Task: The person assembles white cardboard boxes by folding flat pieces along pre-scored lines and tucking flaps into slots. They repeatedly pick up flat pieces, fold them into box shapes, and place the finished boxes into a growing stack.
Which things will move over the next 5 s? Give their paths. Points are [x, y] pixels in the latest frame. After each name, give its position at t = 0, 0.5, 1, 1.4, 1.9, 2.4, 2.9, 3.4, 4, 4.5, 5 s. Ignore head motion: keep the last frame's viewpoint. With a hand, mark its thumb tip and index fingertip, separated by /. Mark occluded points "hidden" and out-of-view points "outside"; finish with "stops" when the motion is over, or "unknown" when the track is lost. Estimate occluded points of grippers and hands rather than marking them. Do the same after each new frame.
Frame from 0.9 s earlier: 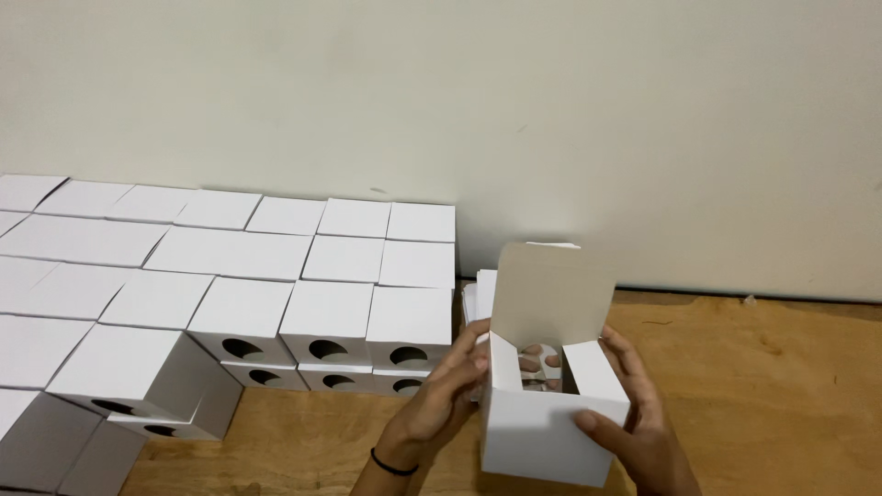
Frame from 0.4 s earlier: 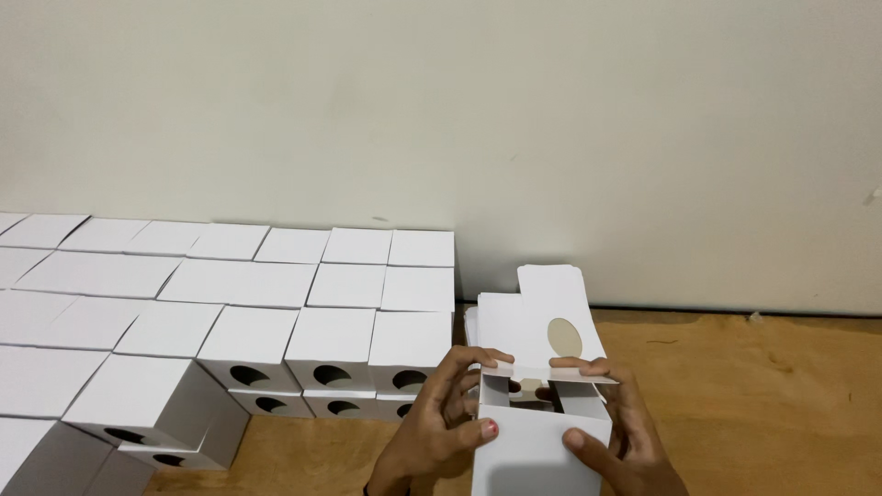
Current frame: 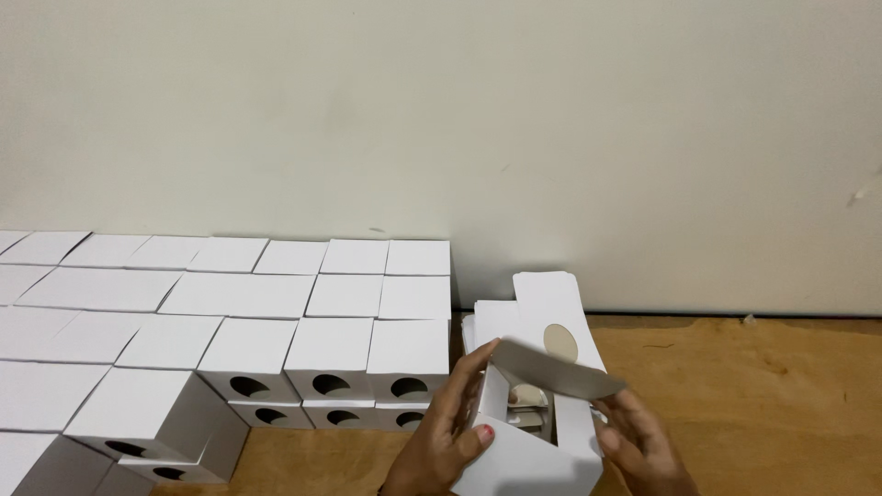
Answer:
white cardboard box with oval window: [535, 434] [541, 458] [536, 438] [535, 432] [540, 420] [539, 429] [528, 458] [528, 458] [531, 465] [517, 457] [519, 459]
left hand: [495, 426]/[501, 350] [510, 463]/[533, 381] [493, 427]/[503, 387] [496, 442]/[500, 378] [465, 408]/[508, 358] [505, 422]/[497, 364] [510, 466]/[501, 392] [520, 430]/[511, 414] [517, 422]/[517, 429] [470, 389]/[469, 412] [480, 385]/[489, 403]
right hand: [595, 430]/[573, 381] [575, 419]/[563, 409] [593, 460]/[552, 407] [581, 473]/[547, 410] [559, 449]/[558, 396] [585, 454]/[565, 393] [556, 446]/[544, 375] [542, 429]/[536, 416] [550, 427]/[542, 413] [540, 457]/[537, 365] outside/[548, 371]

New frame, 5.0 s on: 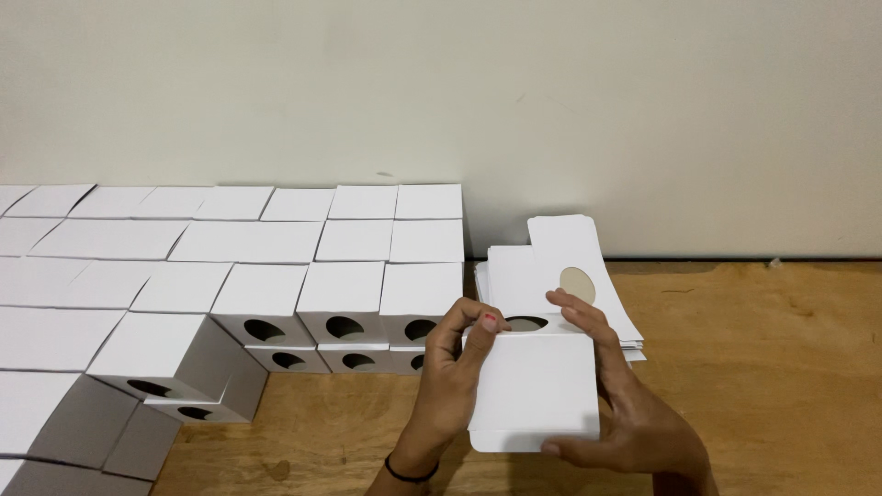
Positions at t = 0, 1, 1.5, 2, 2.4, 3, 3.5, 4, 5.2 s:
white cardboard box with oval window: [535, 386] [551, 370] [561, 380] [556, 377] [546, 371] [558, 358] [541, 353] [560, 354] [280, 390]
left hand: [494, 314]/[503, 333] [536, 359]/[533, 343] [564, 384]/[547, 314] [555, 374]/[546, 329] [543, 363]/[530, 346] [535, 351]/[525, 343] [482, 309]/[506, 286] [488, 333]/[484, 287] [272, 437]/[254, 413]
right hand: [543, 450]/[566, 299] [554, 367]/[558, 357] [579, 363]/[580, 348] [580, 364]/[562, 351] [574, 373]/[554, 347] [583, 348]/[592, 298] [582, 387]/[608, 310] [571, 390]/[620, 285] [320, 428]/[326, 388]

